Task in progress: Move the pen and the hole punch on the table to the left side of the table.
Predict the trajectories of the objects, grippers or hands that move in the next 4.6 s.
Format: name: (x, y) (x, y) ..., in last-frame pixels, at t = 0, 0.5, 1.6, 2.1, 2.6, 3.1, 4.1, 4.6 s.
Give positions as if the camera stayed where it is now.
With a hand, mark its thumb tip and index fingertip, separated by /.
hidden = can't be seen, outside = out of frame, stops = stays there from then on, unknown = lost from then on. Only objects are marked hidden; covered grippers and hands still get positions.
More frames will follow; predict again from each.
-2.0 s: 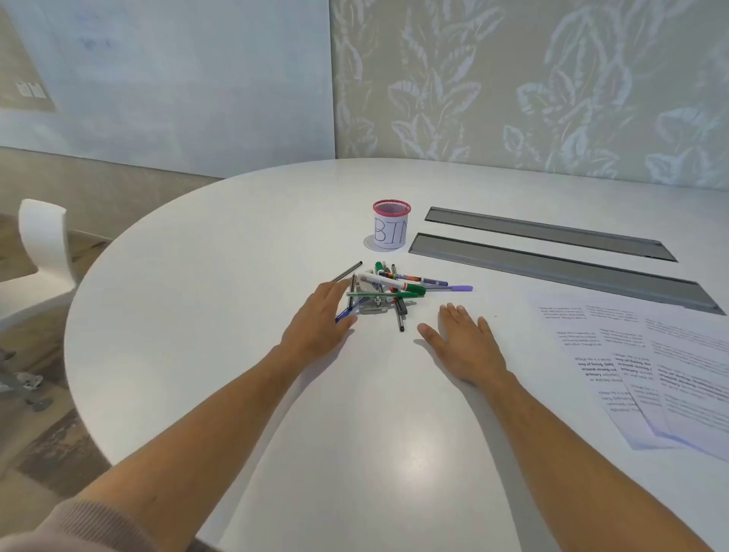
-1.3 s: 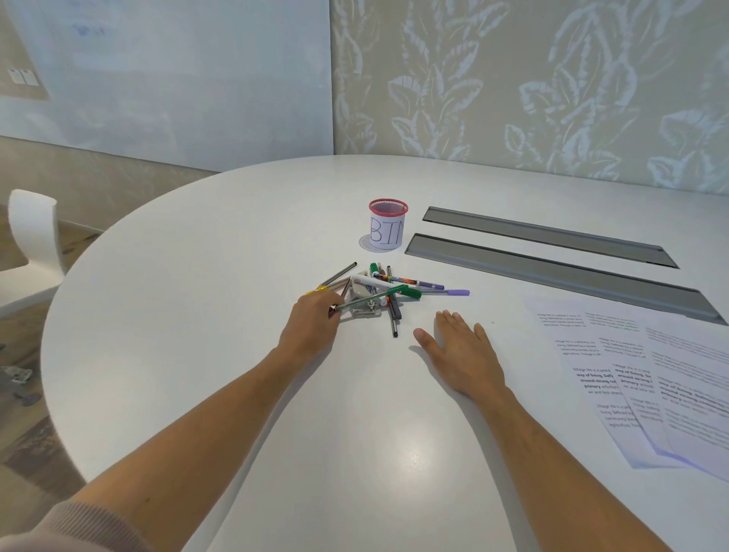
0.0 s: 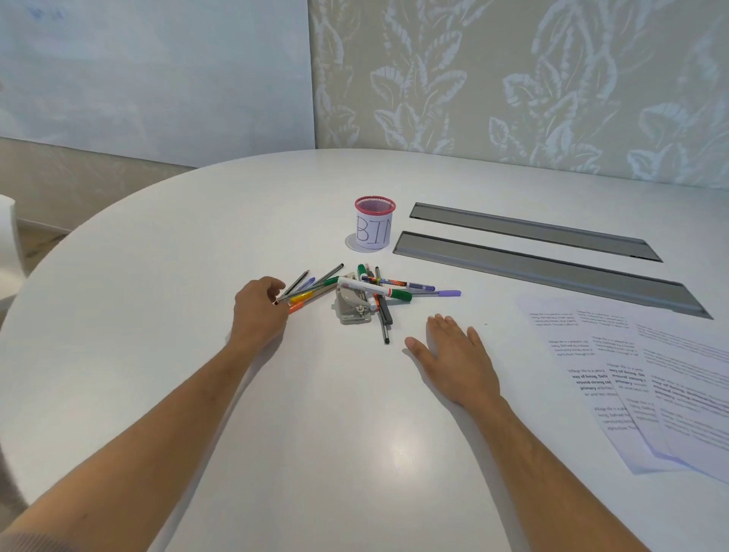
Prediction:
green-capped white marker bunched with a pen: (375, 288) (375, 288) (399, 291) (334, 262) (310, 284) (320, 275) (305, 291) (297, 299)
grey metal hole punch: (352, 305) (352, 305) (352, 305) (352, 305) (352, 305) (352, 305) (339, 295) (403, 300)
left hand: (281, 306)/(283, 291) (340, 284)/(339, 266) (388, 295)/(387, 285) (323, 271)/(323, 278) (301, 290)/(297, 291) (312, 280)/(310, 279) (331, 279)/(328, 269) (398, 286)/(398, 274)
right hand: (412, 338)/(432, 314) (412, 337)/(432, 314) (414, 338)/(432, 315) (415, 338)/(433, 316) (415, 339)/(433, 316) (416, 338)/(433, 316) (415, 340)/(430, 322) (467, 335)/(479, 317)

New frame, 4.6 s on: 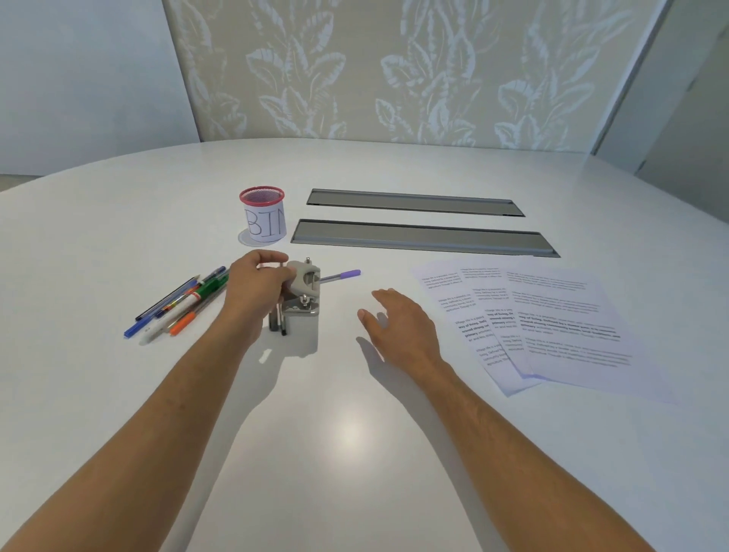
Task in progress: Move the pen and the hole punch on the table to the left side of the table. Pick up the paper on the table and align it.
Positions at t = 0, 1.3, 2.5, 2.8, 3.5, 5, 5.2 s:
grey metal hole punch: (300, 288) (429, 336) (447, 335) stops
stack of printed paper sheets: (533, 319) (533, 319) (521, 318) (523, 319) (523, 318) (513, 300) (515, 288)
left hand: (288, 274)/(285, 262) (417, 294)/(406, 291) (487, 342)/(469, 314) (490, 326)/(459, 301) (481, 313)/(471, 305) (498, 326)/(478, 280) (499, 315)/(479, 271)
right hand: (364, 310)/(375, 290) (540, 339)/(548, 335) (534, 342)/(539, 332) (535, 343)/(540, 335) (536, 342)/(539, 332) (588, 305)/(576, 296) (586, 301)/(577, 279)

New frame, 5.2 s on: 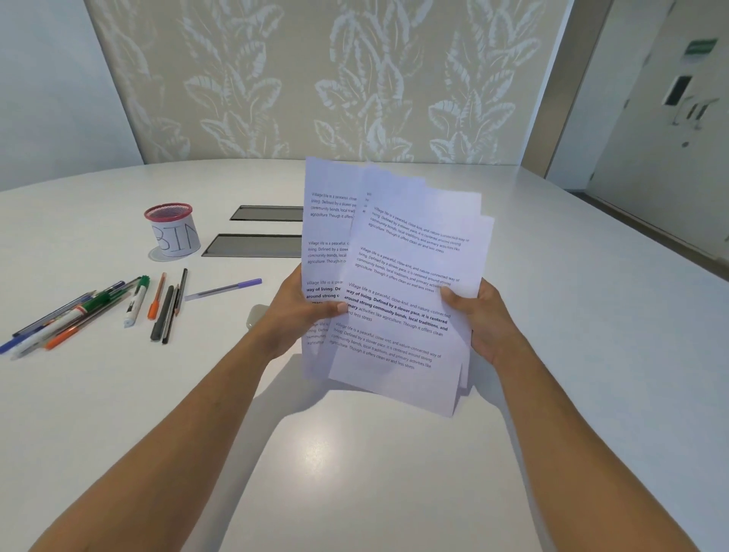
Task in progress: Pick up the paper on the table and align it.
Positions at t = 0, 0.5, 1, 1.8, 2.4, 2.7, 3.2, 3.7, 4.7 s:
stack of printed paper sheets: (396, 287) (389, 257) (389, 255) (393, 250) (395, 262) (396, 260) (365, 214) (391, 233) (402, 273)
left hand: (350, 310)/(339, 270) (350, 284)/(332, 243) (351, 263)/(326, 235) (350, 276)/(341, 252) (356, 295)/(354, 274) (359, 298)/(360, 280) (363, 276)/(355, 261) (348, 276)/(334, 259) (320, 270)/(317, 250)
right hand: (439, 293)/(438, 275) (432, 265)/(442, 241) (429, 266)/(438, 241) (425, 293)/(426, 261) (423, 314)/(422, 283) (422, 316)/(422, 288) (423, 305)/(430, 295) (449, 301)/(455, 277) (471, 289)/(483, 268)

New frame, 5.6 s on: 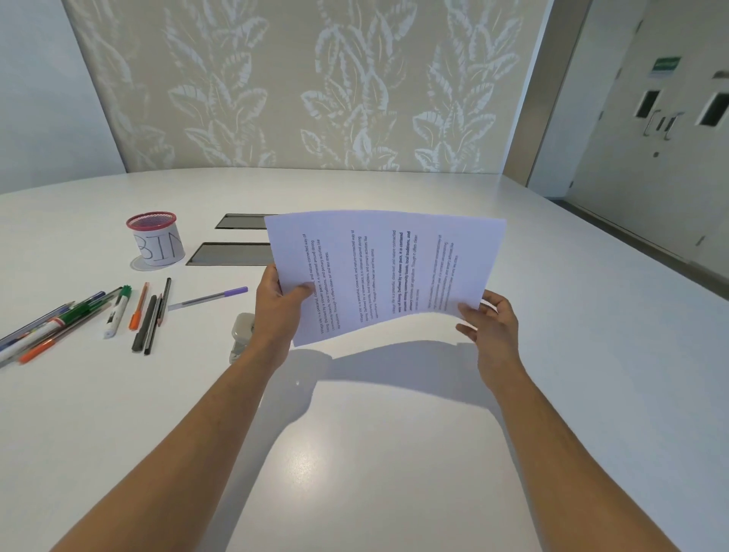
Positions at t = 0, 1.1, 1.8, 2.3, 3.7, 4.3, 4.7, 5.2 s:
stack of printed paper sheets: (385, 270) (394, 251) (376, 260) (377, 265) (397, 267) (380, 296) (374, 269) (397, 255)
left hand: (309, 287)/(302, 264) (332, 260)/(320, 244) (328, 263)/(319, 246) (330, 285)/(324, 270) (305, 274)/(290, 258) (307, 285)/(297, 266) (302, 275)/(293, 254) (322, 294)/(309, 276)
right hand: (460, 308)/(474, 293) (433, 249)/(435, 228) (421, 259)/(427, 241) (415, 288)/(418, 263) (462, 290)/(467, 271) (448, 303)/(458, 281) (456, 290)/(476, 286) (430, 288)/(442, 264)

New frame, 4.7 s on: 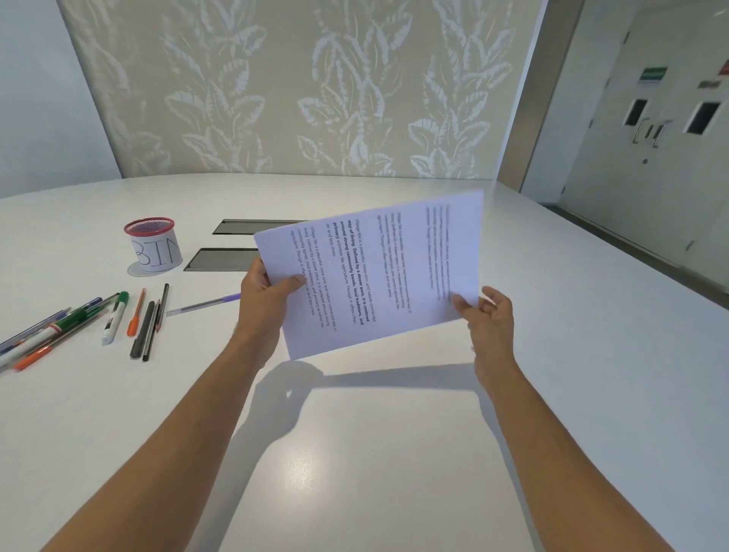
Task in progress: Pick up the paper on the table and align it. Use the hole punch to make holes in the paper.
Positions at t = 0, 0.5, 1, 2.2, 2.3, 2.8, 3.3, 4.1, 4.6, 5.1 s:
grey metal hole punch: (250, 344) (250, 344) (250, 344) (250, 344) (250, 344) (250, 344) (189, 325) (191, 326) (189, 323) (208, 330)
stack of printed paper sheets: (374, 274) (396, 261) (385, 241) (362, 270) (358, 274) (354, 314) (336, 335) (322, 341) (314, 343) (312, 345)
left hand: (302, 280)/(294, 260) (322, 300)/(309, 282) (325, 261)/(316, 246) (309, 272)/(307, 256) (306, 274)/(306, 258) (246, 299)/(242, 302) (253, 320)/(245, 327) (252, 321)/(245, 327) (252, 311)/(243, 329) (250, 293)/(240, 304)
right hand: (455, 295)/(473, 291) (428, 293)/(441, 269) (428, 252)/(439, 222) (402, 282)/(406, 260) (398, 284)/(402, 262) (385, 313)/(385, 292) (366, 331)/(363, 312) (350, 337)/(346, 319) (343, 336)/(339, 320) (341, 337)/(336, 321)

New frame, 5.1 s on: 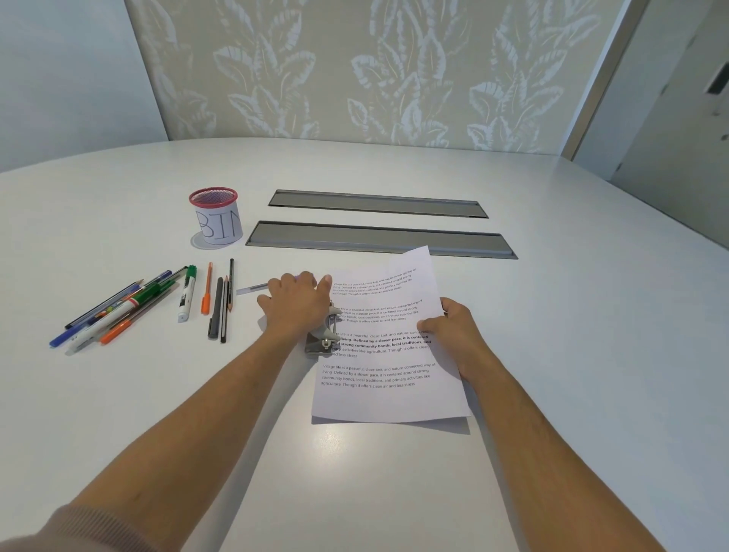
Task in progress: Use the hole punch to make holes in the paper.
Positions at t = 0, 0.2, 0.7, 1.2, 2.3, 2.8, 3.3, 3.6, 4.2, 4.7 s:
stack of printed paper sheets: (387, 336) (387, 337) (388, 336) (387, 337) (406, 328) (439, 287) (489, 260) (497, 258) (503, 240) (511, 219)
left hand: (323, 277)/(309, 286) (320, 287)/(312, 283) (316, 290)/(315, 273) (316, 292)/(313, 275) (338, 268)/(321, 273) (395, 259)/(373, 230) (442, 244)/(425, 206) (442, 248)/(434, 218) (446, 251)/(437, 231) (478, 265)/(456, 242)
right hand: (419, 330)/(414, 312) (419, 330)/(414, 312) (419, 330)/(414, 312) (418, 330)/(413, 312) (441, 322)/(437, 303) (479, 291)/(484, 272) (529, 272)/(548, 251) (536, 278)/(557, 257) (546, 294)/(573, 274) (565, 309)/(580, 283)

